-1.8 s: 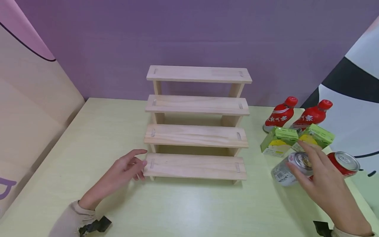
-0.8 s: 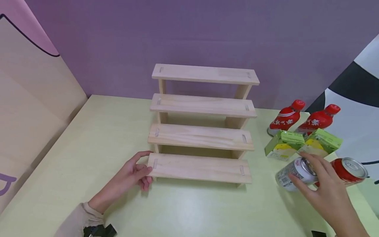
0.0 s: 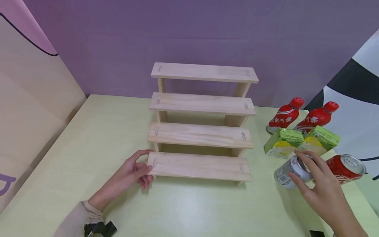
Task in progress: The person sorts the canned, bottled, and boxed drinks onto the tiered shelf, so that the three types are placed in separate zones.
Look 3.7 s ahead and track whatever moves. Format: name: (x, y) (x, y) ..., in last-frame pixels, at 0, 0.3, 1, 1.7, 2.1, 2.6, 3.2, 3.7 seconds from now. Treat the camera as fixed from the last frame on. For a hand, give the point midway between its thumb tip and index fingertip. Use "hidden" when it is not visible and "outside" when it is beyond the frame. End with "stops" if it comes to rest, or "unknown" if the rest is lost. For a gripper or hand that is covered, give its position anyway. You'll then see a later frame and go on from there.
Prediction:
white soda can: (294, 171) (293, 170) (294, 164) (294, 149) (293, 143) (289, 131) (279, 120) (267, 110)
right hand: (293, 162) (292, 162) (293, 159) (292, 146) (293, 139) (290, 128) (283, 116) (270, 104)

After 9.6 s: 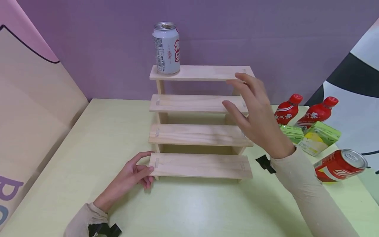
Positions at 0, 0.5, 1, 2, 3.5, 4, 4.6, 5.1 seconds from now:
red cola can: (340, 166) (340, 166) (340, 166) (340, 166) (340, 166) (331, 164) stops
right hand: (231, 95) (247, 110) (266, 125) (312, 138) (350, 156) (345, 154) stops

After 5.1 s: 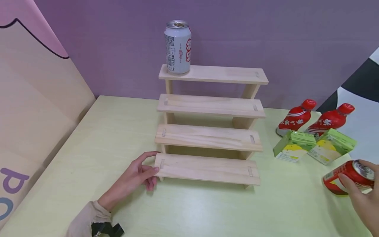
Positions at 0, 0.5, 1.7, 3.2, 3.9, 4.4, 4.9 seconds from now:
red cola can: (349, 177) (352, 173) (347, 162) (319, 130) (293, 104) (273, 85) (261, 61)
right hand: (357, 166) (360, 162) (350, 154) (320, 126) (296, 99) (282, 75) (270, 48)

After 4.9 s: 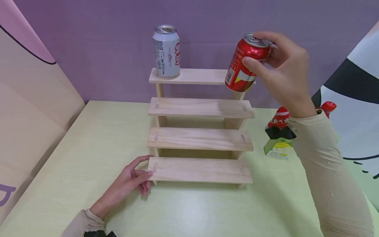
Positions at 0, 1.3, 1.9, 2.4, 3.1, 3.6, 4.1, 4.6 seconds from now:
red cola can: (247, 63) (229, 52) stops
right hand: (255, 51) (233, 38) (233, 41) (249, 37) (282, 60) (282, 91) (294, 100) (296, 108)

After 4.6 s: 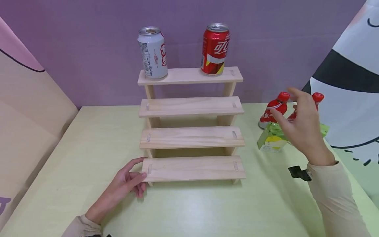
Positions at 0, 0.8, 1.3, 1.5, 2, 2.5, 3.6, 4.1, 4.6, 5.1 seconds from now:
green juice carton: (273, 138) (273, 138) (271, 137) (271, 137) (271, 138) (271, 137) (268, 130) (267, 120) (257, 111) (239, 108)
right hand: (282, 102) (272, 127) (272, 129) (272, 129) (272, 130) (272, 129) (272, 121) (273, 114) (267, 106) (251, 104)

